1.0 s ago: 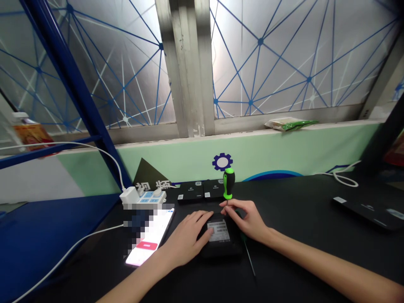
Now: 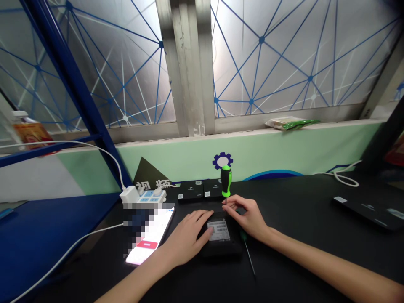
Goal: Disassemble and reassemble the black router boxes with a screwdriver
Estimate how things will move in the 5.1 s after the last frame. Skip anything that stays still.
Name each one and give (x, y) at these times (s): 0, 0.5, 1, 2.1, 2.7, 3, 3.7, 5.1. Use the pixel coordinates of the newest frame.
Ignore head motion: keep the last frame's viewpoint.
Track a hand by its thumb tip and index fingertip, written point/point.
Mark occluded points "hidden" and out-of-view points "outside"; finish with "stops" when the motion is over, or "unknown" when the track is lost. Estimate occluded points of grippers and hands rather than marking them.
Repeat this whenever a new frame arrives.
bright green and black screwdriver: (226, 188) (225, 188) (235, 185) (235, 186) (229, 189) stops

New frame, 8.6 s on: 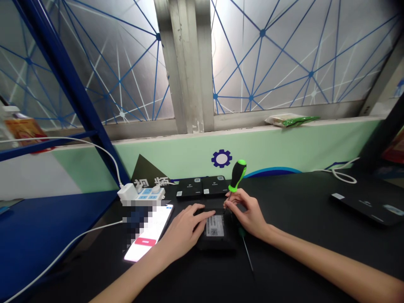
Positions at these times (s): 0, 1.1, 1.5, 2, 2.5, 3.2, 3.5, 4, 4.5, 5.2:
bright green and black screwdriver: (235, 183) (233, 182) (235, 184) (228, 189) (225, 190) (231, 192) (226, 190) (225, 188) (224, 189) (227, 189)
left hand: (205, 220)/(215, 212) (200, 226)/(205, 206) (199, 221)/(203, 209) (201, 218)/(201, 209) (200, 218)/(201, 209) (200, 218)/(199, 209) stops
right hand: (227, 202)/(227, 199) (226, 204)/(226, 201) (226, 205)/(226, 202) (224, 209)/(222, 206) (222, 210)/(222, 209) (226, 209)/(219, 206) (223, 209)/(220, 208) (224, 208)/(221, 208) (224, 208)/(222, 210) (225, 209)/(222, 213)

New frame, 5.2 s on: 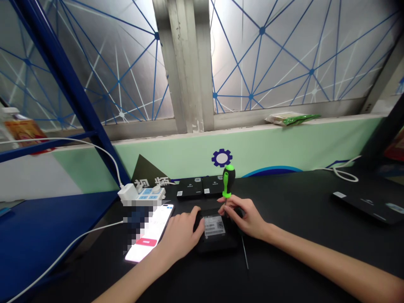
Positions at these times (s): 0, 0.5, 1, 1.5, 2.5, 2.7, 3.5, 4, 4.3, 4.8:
bright green and black screwdriver: (228, 189) (229, 188) (225, 191) (242, 181) (251, 212) (251, 213) (243, 221) stops
left hand: (202, 219)/(200, 211) (202, 219)/(200, 212) (202, 219)/(200, 211) (202, 219)/(201, 212) (203, 218)/(200, 210) (202, 216)/(201, 212) (199, 215)/(200, 212) (192, 213)/(195, 211) (192, 219)/(192, 221) (192, 220)/(192, 226)
right hand: (225, 208)/(223, 212) (226, 207)/(222, 210) (223, 209)/(222, 211) (240, 191)/(235, 201) (243, 203)/(259, 213) (243, 206)/(257, 215) (226, 240)/(221, 205) (226, 252)/(223, 210) (226, 248)/(224, 206) (227, 231)/(228, 206)

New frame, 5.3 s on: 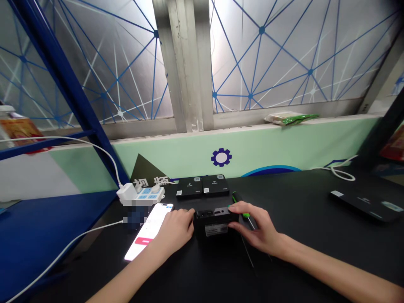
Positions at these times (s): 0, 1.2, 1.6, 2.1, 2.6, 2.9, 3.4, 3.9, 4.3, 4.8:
black router box: (216, 221) (210, 228) (209, 229) (206, 226) (211, 222) (210, 223) (210, 222) (240, 176) (242, 181) (239, 181)
left hand: (189, 221)/(192, 225) (203, 214)/(202, 211) (203, 220)/(204, 205) (204, 219)/(187, 219) (196, 214)/(188, 233) (188, 216)/(186, 228) (185, 218)/(184, 228) (192, 222)/(192, 228) stops
right hand: (233, 225)/(232, 214) (227, 253)/(221, 242) (226, 235)/(222, 230) (226, 227)/(220, 219) (225, 240)/(216, 217) (221, 245)/(212, 209) (209, 248)/(201, 205) (237, 188)/(234, 167) (242, 191)/(235, 172) (239, 192)/(230, 180)

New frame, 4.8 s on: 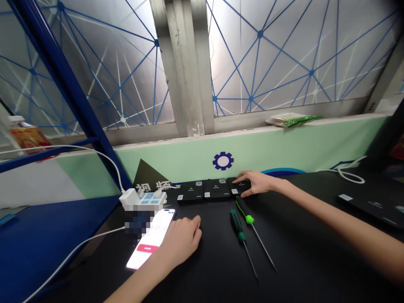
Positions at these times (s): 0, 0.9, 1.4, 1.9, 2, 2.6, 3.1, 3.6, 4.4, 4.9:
black router box: (191, 191) (191, 191) (189, 192) (187, 195) (187, 196) (188, 200) (191, 213) (203, 229) (207, 232) (212, 232)
left hand: (196, 227)/(196, 234) (196, 225)/(197, 231) (204, 219)/(198, 197) (202, 222)/(196, 202) (202, 222)/(195, 202) (198, 230)/(199, 209) (199, 251)/(205, 223) (204, 278)/(219, 248) (203, 228)/(206, 210) (203, 225)/(203, 210)
right hand: (242, 197)/(233, 183) (222, 205)/(220, 191) (230, 231)/(223, 226) (230, 233)/(223, 227) (229, 232)/(223, 227) (230, 232)/(223, 226) (230, 232)/(223, 227) (233, 226)/(225, 223) (236, 224)/(226, 221) (230, 227)/(222, 211)

